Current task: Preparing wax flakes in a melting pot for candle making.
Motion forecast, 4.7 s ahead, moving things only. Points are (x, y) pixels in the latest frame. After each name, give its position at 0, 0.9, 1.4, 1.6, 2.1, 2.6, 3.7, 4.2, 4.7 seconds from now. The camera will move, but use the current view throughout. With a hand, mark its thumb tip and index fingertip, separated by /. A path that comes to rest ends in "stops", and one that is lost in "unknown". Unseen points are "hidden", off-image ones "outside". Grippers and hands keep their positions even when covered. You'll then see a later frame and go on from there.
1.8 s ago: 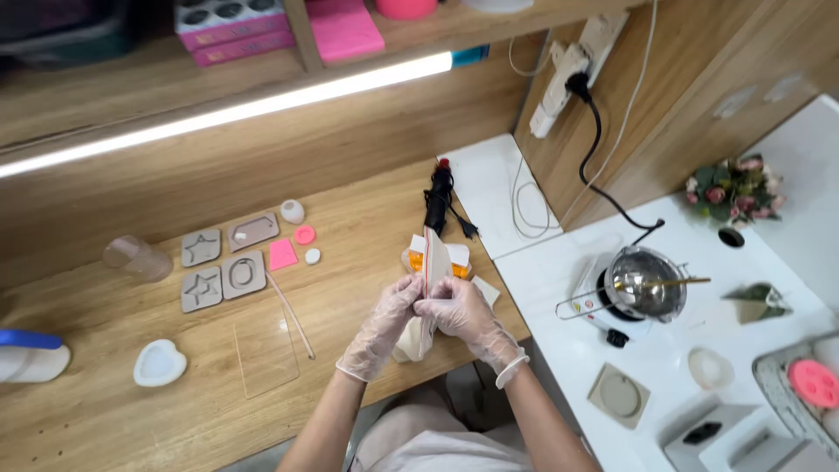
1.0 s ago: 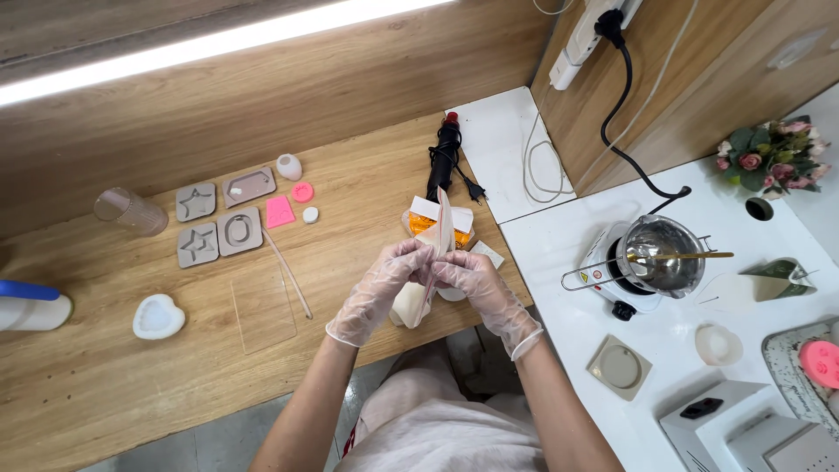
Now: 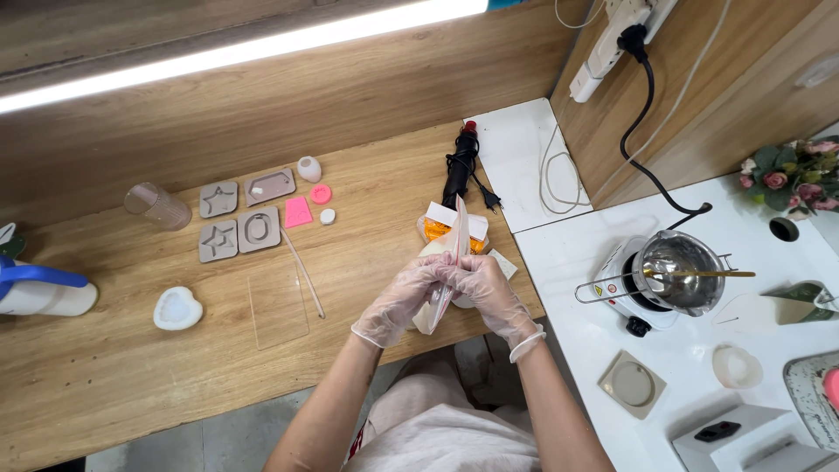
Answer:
clear zip bag of white wax flakes: (450, 262) (546, 181) (551, 218) (529, 234) (535, 236) (542, 240) (541, 236) (558, 194) (579, 210)
long gold spoon: (701, 273) (701, 273) (701, 273) (701, 273) (701, 273) (683, 278) (667, 229) (579, 186) (569, 225)
left hand: (459, 275)/(452, 275) (514, 152)/(509, 180) (522, 239)/(518, 257) (528, 244)/(529, 257) (511, 247)/(499, 274) (474, 272)/(464, 290) (515, 198)/(557, 184) (526, 180)/(546, 143) (572, 227)/(588, 215)
right hand: (431, 269)/(440, 283) (621, 149)/(622, 166) (685, 237)/(683, 241) (677, 318)/(675, 313) (563, 230)/(562, 212) (722, 280)/(738, 272) (731, 250)/(735, 239) (590, 199)/(585, 192) (581, 225)/(576, 222)

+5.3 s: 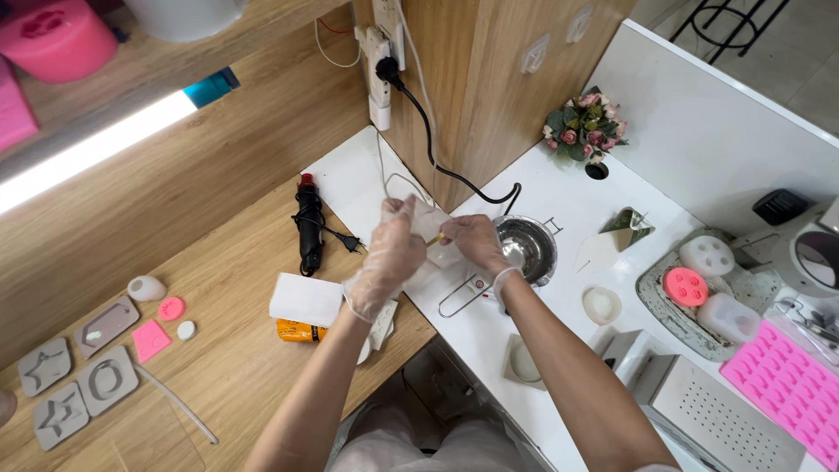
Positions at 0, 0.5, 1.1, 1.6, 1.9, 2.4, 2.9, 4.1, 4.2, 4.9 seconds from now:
clear zip bag of white wax flakes: (422, 236) (424, 227) (443, 234) (444, 234) (442, 233) (435, 232) (446, 234) stops
long gold spoon: (434, 240) (465, 219) (565, 234) (565, 249) (478, 221) (440, 236) (476, 227) (549, 226) (504, 226) (452, 240)
left hand: (410, 241)/(412, 196) (417, 235)/(400, 191) (435, 236)/(420, 189) (439, 245)/(428, 198) (438, 247)/(428, 200) (436, 253)/(426, 200) (444, 256)/(433, 199) (444, 258)/(435, 203) (443, 258)/(436, 203) (435, 255)/(432, 204)
right hand: (444, 232)/(436, 231) (494, 205)/(488, 201) (600, 235)/(590, 233) (591, 256)/(585, 249) (501, 215)/(495, 206) (451, 228)/(444, 227) (502, 212)/(492, 209) (585, 227)/(579, 220) (526, 218)/(520, 214) (456, 232)/(454, 231)

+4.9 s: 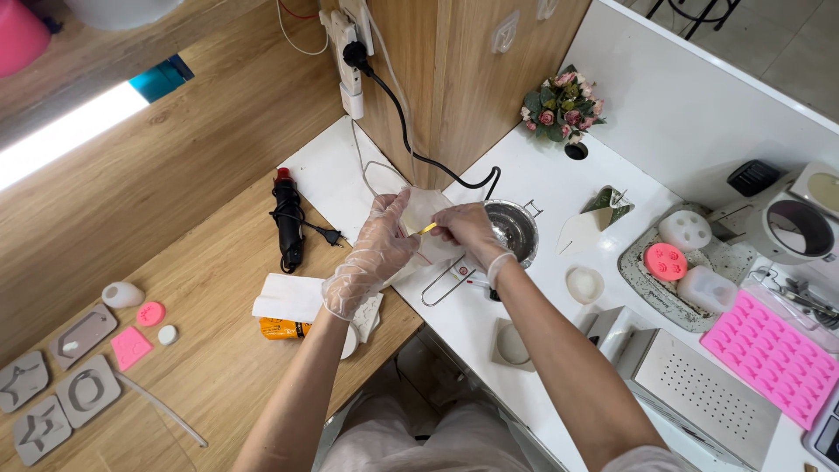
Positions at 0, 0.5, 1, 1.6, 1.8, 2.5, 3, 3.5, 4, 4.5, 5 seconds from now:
long gold spoon: (427, 228) (452, 218) (498, 199) (538, 224) (525, 205) (420, 234) (447, 217) (484, 203) (521, 236) (448, 214) (427, 226)
right hand: (437, 220)/(435, 218) (483, 202)/(479, 200) (536, 187)/(531, 186) (569, 228)/(565, 221) (575, 202)/(569, 200) (427, 224)/(421, 225) (475, 200)/(471, 201) (520, 187)/(514, 186) (544, 246)/(539, 240) (471, 201)/(463, 199) (435, 213)/(432, 215)

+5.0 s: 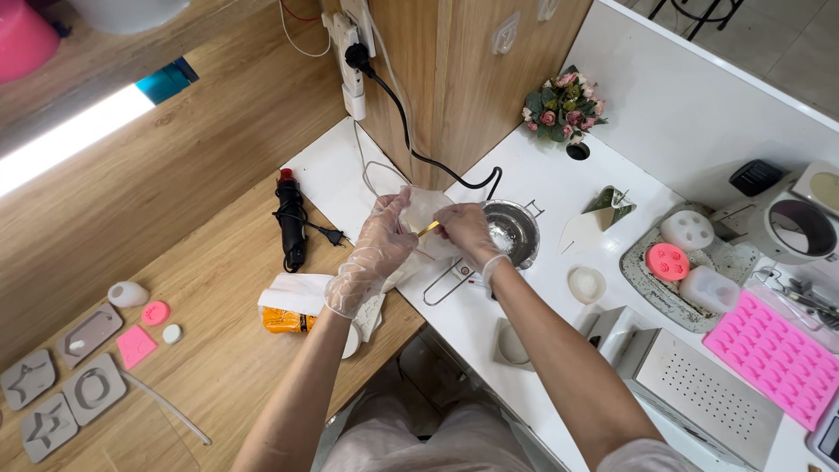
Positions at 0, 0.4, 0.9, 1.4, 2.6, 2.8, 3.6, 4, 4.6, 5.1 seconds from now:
long gold spoon: (429, 228) (453, 215) (511, 199) (533, 214) (450, 217) (468, 207) (504, 206) (416, 229) (437, 238) (437, 238)
right hand: (437, 215)/(434, 217) (481, 196)/(475, 195) (551, 184)/(545, 184) (569, 216)/(566, 208) (482, 198)/(478, 198) (502, 188)/(498, 188) (543, 194)/(540, 189) (422, 235)/(413, 221) (474, 218)/(482, 205) (490, 306)/(503, 307)

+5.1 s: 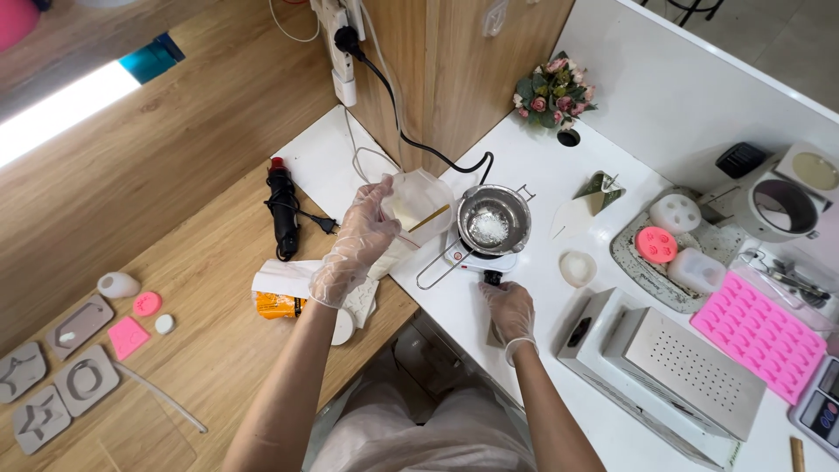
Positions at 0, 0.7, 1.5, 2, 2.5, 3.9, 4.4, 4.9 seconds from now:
long gold spoon: (429, 218) (429, 218) (413, 228) (417, 223) (422, 215) (439, 212) (435, 213) (431, 215)
right hand: (482, 288)/(494, 290) (499, 287)/(510, 284) (435, 219)/(432, 219) (423, 221)/(423, 225) (446, 227)/(450, 224) (472, 206)/(469, 211) (422, 222)/(421, 220) (462, 216)/(456, 215)

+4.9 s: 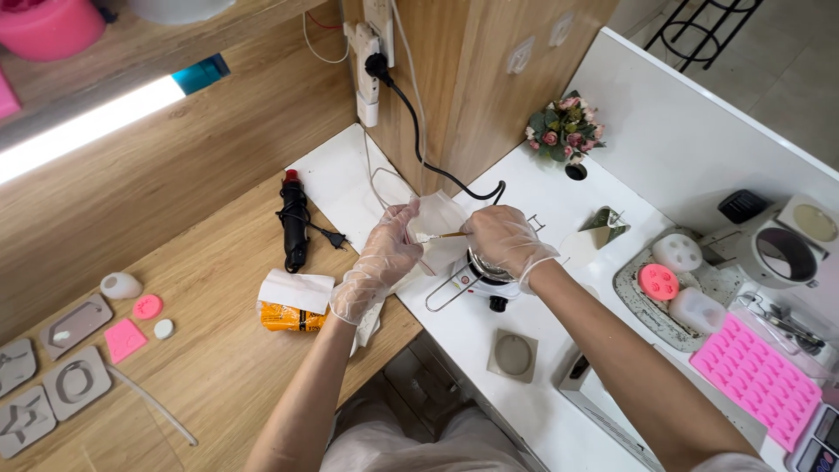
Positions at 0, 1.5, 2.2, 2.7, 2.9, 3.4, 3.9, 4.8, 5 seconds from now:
clear zip bag of white wax flakes: (431, 233) (428, 231) (426, 229) (428, 232) (430, 232) (431, 234) (417, 242) stops
long gold spoon: (446, 236) hidden (428, 242) (440, 238) (457, 233) (516, 252) (484, 230) (442, 239) (460, 236)
left hand: (413, 252)/(419, 203) (419, 252)/(421, 202) (414, 253)/(418, 201) (413, 252)/(416, 202) (417, 251)/(418, 202) (421, 252)/(425, 203) (344, 311)/(326, 284) (316, 368)/(288, 355) (315, 368)/(289, 355)
right hand: (475, 240)/(468, 238) (445, 235)/(444, 242) (448, 250)/(442, 244) (460, 247)/(452, 238) (484, 238)/(475, 233) (541, 270)/(532, 264) (513, 236)/(504, 245) (459, 247)/(451, 239) (483, 242)/(478, 238)

